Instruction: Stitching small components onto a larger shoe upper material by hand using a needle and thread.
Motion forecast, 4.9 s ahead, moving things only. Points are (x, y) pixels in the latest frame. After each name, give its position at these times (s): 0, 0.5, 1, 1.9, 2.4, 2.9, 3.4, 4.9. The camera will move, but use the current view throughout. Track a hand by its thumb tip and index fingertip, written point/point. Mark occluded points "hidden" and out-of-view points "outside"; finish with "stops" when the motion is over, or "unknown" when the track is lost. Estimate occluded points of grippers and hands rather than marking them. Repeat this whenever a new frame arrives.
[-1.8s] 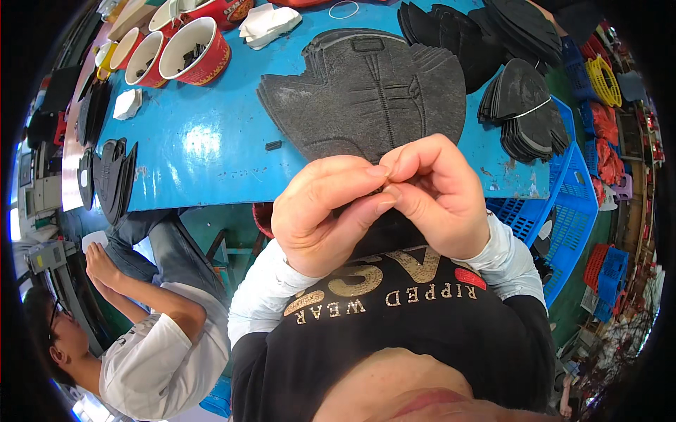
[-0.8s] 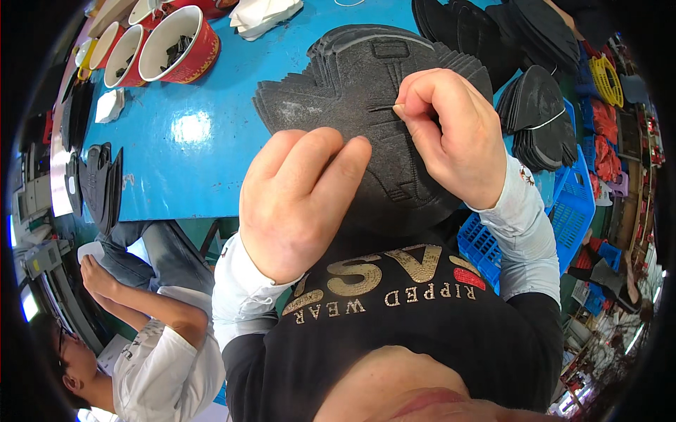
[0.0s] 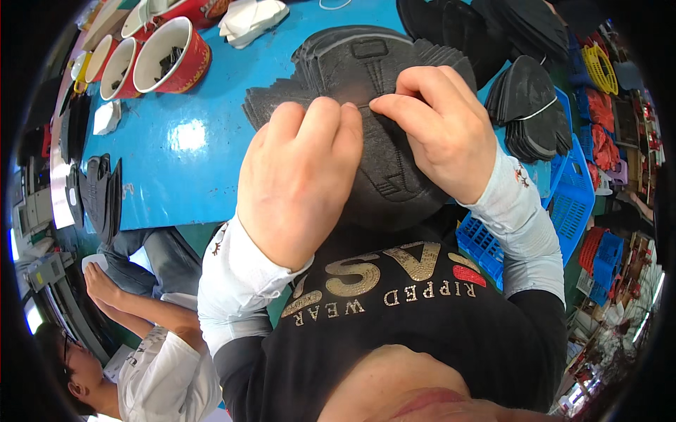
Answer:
block of black strips: hidden hidden hidden hidden hidden hidden (269, 152) (230, 156)
thin black strip: hidden (367, 203) (366, 170) (363, 120) (370, 118) stops
left hand: (328, 153)/(351, 110) (355, 213)/(344, 191) (350, 235)/(335, 206) (324, 173)/(343, 148) (336, 165)/(357, 126) (303, 153)/(292, 125) (264, 160)/(266, 143) (393, 235)/(404, 228)
right hand: (403, 115)/(391, 103) (378, 212)/(390, 195) (364, 232)/(375, 214) (395, 120)/(395, 111) (405, 128)/(395, 119) (458, 123)/(438, 110) (469, 163)/(457, 157) (452, 233)/(475, 198)

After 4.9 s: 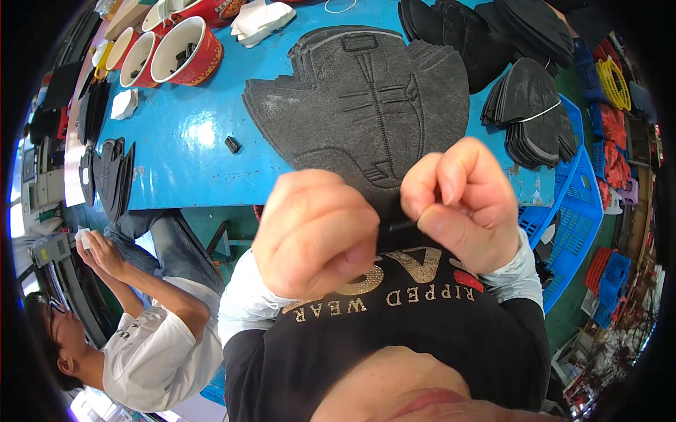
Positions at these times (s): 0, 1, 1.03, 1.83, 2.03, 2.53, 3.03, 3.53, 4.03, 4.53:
small bunch of black strips: hidden (359, 205) (374, 195) hidden hidden hidden hidden hidden hidden hidden
thin black strip: (402, 225) (383, 190) (394, 174) (402, 111) stops
left hand: (369, 221)/(371, 207) (386, 204)/(383, 171) (389, 202)/(383, 166) (363, 163)/(391, 120) (363, 162)/(389, 119) (365, 194)/(380, 176) (369, 221)/(377, 206) (369, 210)/(371, 195) (377, 211)/(374, 188) (376, 216)/(374, 189)
right hand: (425, 219)/(451, 184) (402, 188)/(437, 170) (407, 180)/(442, 165) (421, 117)/(421, 105) (426, 123)/(423, 108) (423, 183)/(431, 171) (382, 222)/(399, 193) (382, 204)/(398, 187) (380, 207)/(402, 188) (382, 206)/(404, 181)

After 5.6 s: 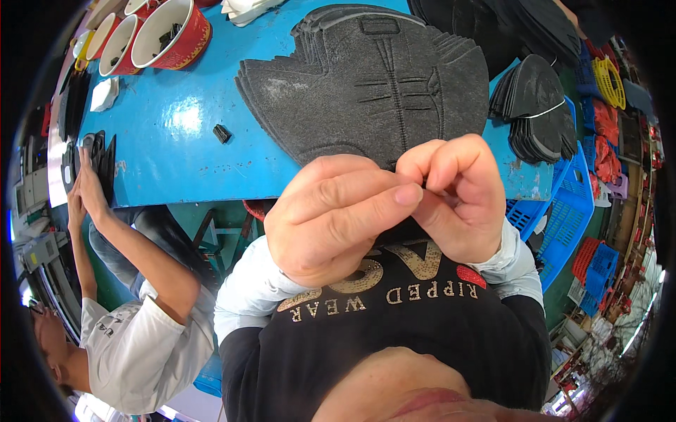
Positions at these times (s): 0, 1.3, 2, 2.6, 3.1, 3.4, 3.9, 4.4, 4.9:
dark grey shoe upper: (378, 100) (378, 100) (381, 106) (509, 38) (499, 31) (482, 24) (483, 25) (471, 25) (471, 25)
small bunch of black strips: hidden hidden hidden (304, 203) (376, 198) (357, 218) (348, 181) (376, 197) hidden
left hand: (390, 213)/(408, 195) (332, 158)/(362, 117) (285, 152)/(297, 127) (300, 212)/(290, 188) (356, 204)/(371, 187) (340, 221)/(354, 210) (337, 191)/(333, 154) (360, 210)/(361, 190) (375, 221)/(407, 210)
right hand: (402, 203)/(433, 181) (416, 118)/(408, 98) (406, 220)/(395, 179) (576, 41)/(568, 35) (490, 63)/(513, 51) (475, 50)/(473, 46) (492, 58)/(485, 48) (384, 206)/(388, 199) (410, 230)/(435, 204)

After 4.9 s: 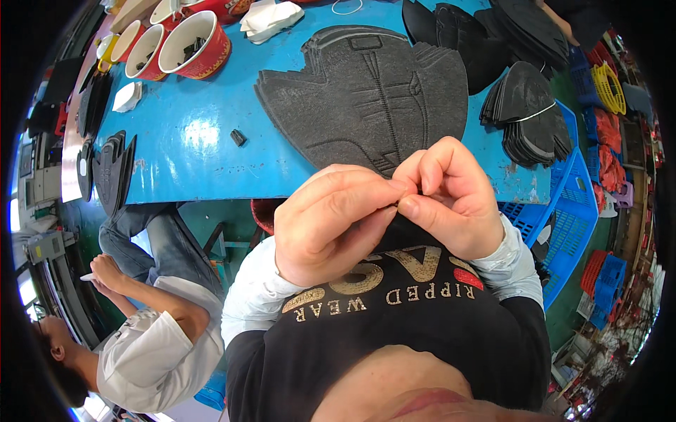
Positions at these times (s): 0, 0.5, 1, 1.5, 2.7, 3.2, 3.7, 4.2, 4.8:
block of black strips: (238, 137) (238, 137) (238, 137) (238, 137) (238, 137) (238, 137) (238, 137) (243, 138) (286, 209)
small bunch of black strips: hidden hidden hidden (339, 152) hidden (309, 190) (276, 215) (299, 190) (306, 191)
thin black strip: hidden (407, 109) (404, 100) (406, 101) (420, 90) (324, 187) hidden hidden hidden
left hand: (373, 205)/(397, 188) (352, 179)/(376, 148) (353, 170)/(374, 144) (323, 154)/(338, 117) (368, 202)/(367, 177) (308, 208)/(299, 167) (281, 229)/(264, 206) (253, 151)/(236, 121) (312, 222)/(253, 177)
right hand: (403, 212)/(425, 186) (429, 110)/(434, 100) (425, 102)/(432, 93) (423, 103)/(430, 94) (436, 93)/(449, 76) (348, 184)/(354, 181) (296, 224)/(277, 221) (315, 197)/(312, 177) (320, 207)/(321, 182)

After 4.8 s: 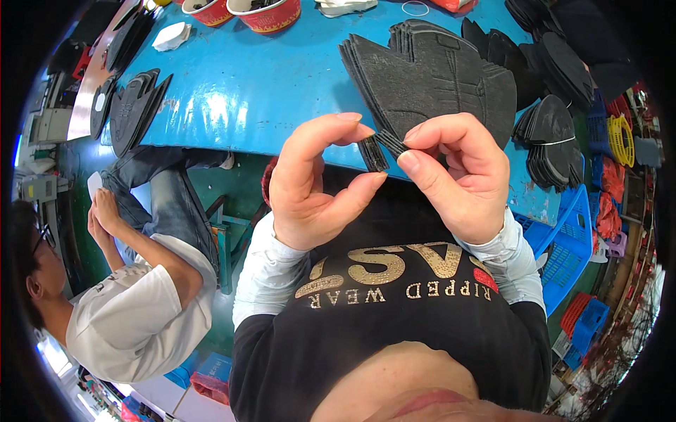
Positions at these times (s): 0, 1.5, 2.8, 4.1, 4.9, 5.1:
block of black strips: (373, 154) (289, 110) stops
left hand: (376, 181)/(347, 115) (448, 178)/(459, 143) (436, 134)/(460, 107) (445, 192)/(461, 166) (414, 135)/(430, 119) (413, 140)/(433, 122)
right hand: (402, 162)/(409, 138) (459, 172)/(463, 158) (482, 111)/(489, 104) (459, 179)/(464, 161) (473, 120)/(482, 109) (455, 120)/(459, 106)

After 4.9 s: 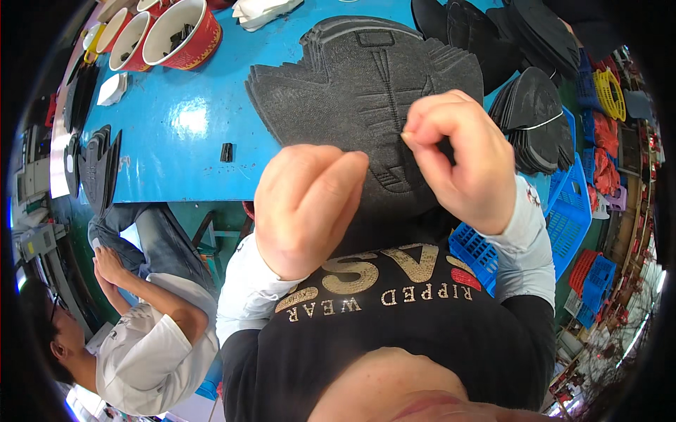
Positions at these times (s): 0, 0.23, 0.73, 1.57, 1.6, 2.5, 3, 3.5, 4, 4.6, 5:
thin black strip: (389, 135) (375, 130) (382, 115) hidden hidden hidden hidden hidden hidden hidden hidden
left hand: (348, 171)/(358, 158) (349, 176)/(363, 158) (345, 162)/(370, 122) (359, 169)/(377, 128) (360, 169)/(378, 129) (188, 61)/(187, 54) (197, 74)/(190, 65) (196, 76)/(192, 66) (197, 77)/(192, 67) (197, 77)/(193, 67) (192, 73)/(189, 63)
right hand: (421, 138)/(428, 128) (398, 142)/(397, 129) (418, 125)/(405, 111) (419, 138)/(406, 125) (420, 138)/(408, 125) outside outside outside outside outside outside

